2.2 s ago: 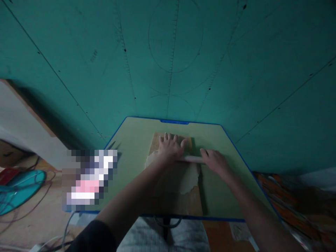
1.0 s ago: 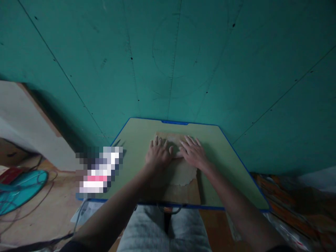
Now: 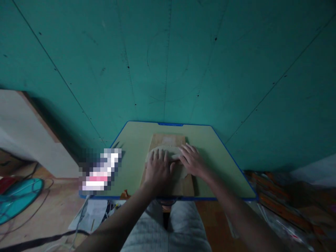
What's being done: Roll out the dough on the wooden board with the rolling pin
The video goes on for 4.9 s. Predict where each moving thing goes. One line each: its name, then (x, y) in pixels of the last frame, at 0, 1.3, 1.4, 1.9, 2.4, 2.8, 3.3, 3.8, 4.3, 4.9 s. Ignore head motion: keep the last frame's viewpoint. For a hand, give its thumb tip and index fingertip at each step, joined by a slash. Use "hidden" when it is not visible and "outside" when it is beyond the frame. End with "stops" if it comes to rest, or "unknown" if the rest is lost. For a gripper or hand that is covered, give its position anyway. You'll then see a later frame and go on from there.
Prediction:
wooden rolling pin: (172, 160) (128, 149) (129, 154) (125, 156) (147, 157) (170, 167) (160, 167) (158, 162) (158, 168) (181, 178)
left hand: (174, 163)/(168, 154) (135, 164)/(132, 161) (135, 167)/(132, 163) (134, 169)/(134, 166) (138, 172)/(139, 168) (150, 175)/(154, 167) (164, 167)/(161, 155) (164, 154)/(162, 146) (166, 171)/(162, 156) (175, 160)/(175, 153)
right hand: (180, 156)/(178, 148) (176, 178)/(173, 166) (172, 179)/(169, 166) (165, 179)/(163, 165) (172, 178)/(167, 167) (192, 157)/(188, 156) (177, 161)/(176, 157) (175, 152)/(171, 146) (173, 169)/(174, 157) (192, 188)/(191, 183)

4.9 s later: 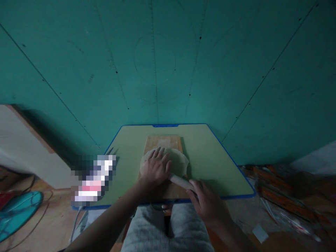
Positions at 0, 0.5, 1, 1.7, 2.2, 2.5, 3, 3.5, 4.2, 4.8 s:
wooden rolling pin: (177, 180) (185, 171) (183, 172) (169, 164) (169, 153) (170, 156) (169, 171) (162, 167) (147, 165) (142, 157)
left hand: (170, 162)/(170, 155) (178, 145)/(176, 144) (174, 154)/(171, 151) (161, 155)/(160, 149) (162, 137)/(161, 137) (163, 143)/(162, 142) (181, 188)/(176, 166) (172, 180)/(165, 161) (141, 166)/(143, 160) (138, 170)/(138, 163)
right hand: (189, 189)/(188, 185) (194, 169)/(195, 177) unknown

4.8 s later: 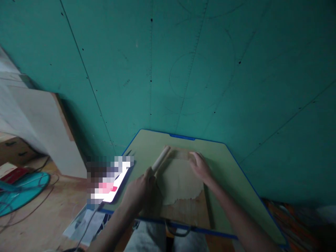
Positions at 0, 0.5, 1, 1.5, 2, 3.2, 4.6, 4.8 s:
wooden rolling pin: (156, 165) (146, 161) (153, 165) (169, 189) (160, 179) (167, 182) (183, 167) (185, 169)
left hand: (151, 179)/(152, 171) (144, 178)/(142, 171) (147, 183)/(146, 173) (150, 201)/(158, 187) (161, 177)/(156, 171) (162, 180)/(163, 177) (183, 146)/(177, 149) (186, 153)/(180, 154)
right hand: (190, 160)/(187, 153) (200, 171)/(196, 170) (208, 184)/(207, 187) (185, 186)/(184, 175) (167, 164)/(166, 157) (184, 189)/(184, 186) (196, 156)/(194, 159) (198, 160)/(195, 162)

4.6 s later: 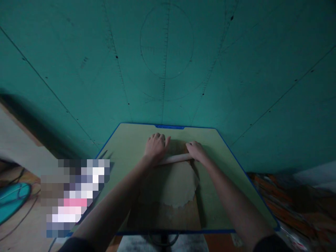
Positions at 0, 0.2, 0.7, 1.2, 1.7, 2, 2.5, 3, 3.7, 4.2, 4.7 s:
wooden rolling pin: (172, 160) (174, 162) (175, 168) (171, 160) (169, 158) (174, 166) (170, 162) (171, 175) (168, 175) (166, 186) (167, 190)
left hand: (169, 138)/(164, 141) (173, 145)/(168, 147) (185, 176)/(181, 162) (172, 152)/(169, 145) (170, 145)/(162, 142) (177, 171)/(173, 164) (165, 160)/(164, 151) (172, 187)/(166, 170) (161, 169)/(162, 164) (155, 179)/(156, 169) (151, 196)/(154, 181)
right hand: (187, 146)/(185, 149) (188, 150)/(186, 152) (187, 161)/(188, 155) (177, 152)/(176, 143) (177, 148)/(174, 143) (188, 166)/(181, 154) (183, 161)/(180, 153) (184, 175)/(180, 161) (184, 183)/(178, 171) (187, 205)/(176, 184) (187, 199)/(179, 182)

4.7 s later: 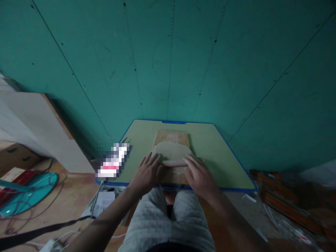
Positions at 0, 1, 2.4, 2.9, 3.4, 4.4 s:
wooden rolling pin: (172, 163) (174, 173) (211, 147) (195, 144) (196, 143) (195, 140)
left hand: (161, 167)/(163, 158) (164, 175)/(164, 161) (151, 157)/(153, 152) (151, 157)/(153, 153) (152, 159)/(155, 154) (150, 163)/(153, 164)
right hand: (187, 168)/(181, 158) (188, 189)/(188, 170) (202, 159)/(206, 162) (195, 157)/(196, 156) (193, 156)/(196, 156) (192, 150)/(195, 149)

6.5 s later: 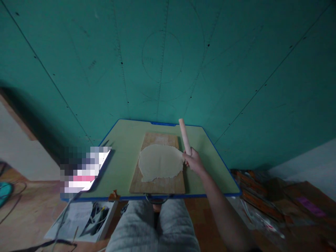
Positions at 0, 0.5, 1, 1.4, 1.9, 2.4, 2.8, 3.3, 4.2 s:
wooden rolling pin: (186, 141) (182, 140) (176, 135) (171, 133) (173, 148) (173, 156) (178, 150) (178, 147) (196, 155)
right hand: (182, 154)/(185, 152) (181, 154)/(183, 153) (179, 148)/(180, 147) (175, 145)/(174, 144) (177, 155)/(180, 155) (182, 157)/(182, 157) (187, 146)/(188, 152) (187, 148)/(186, 149) (203, 165)/(205, 178)

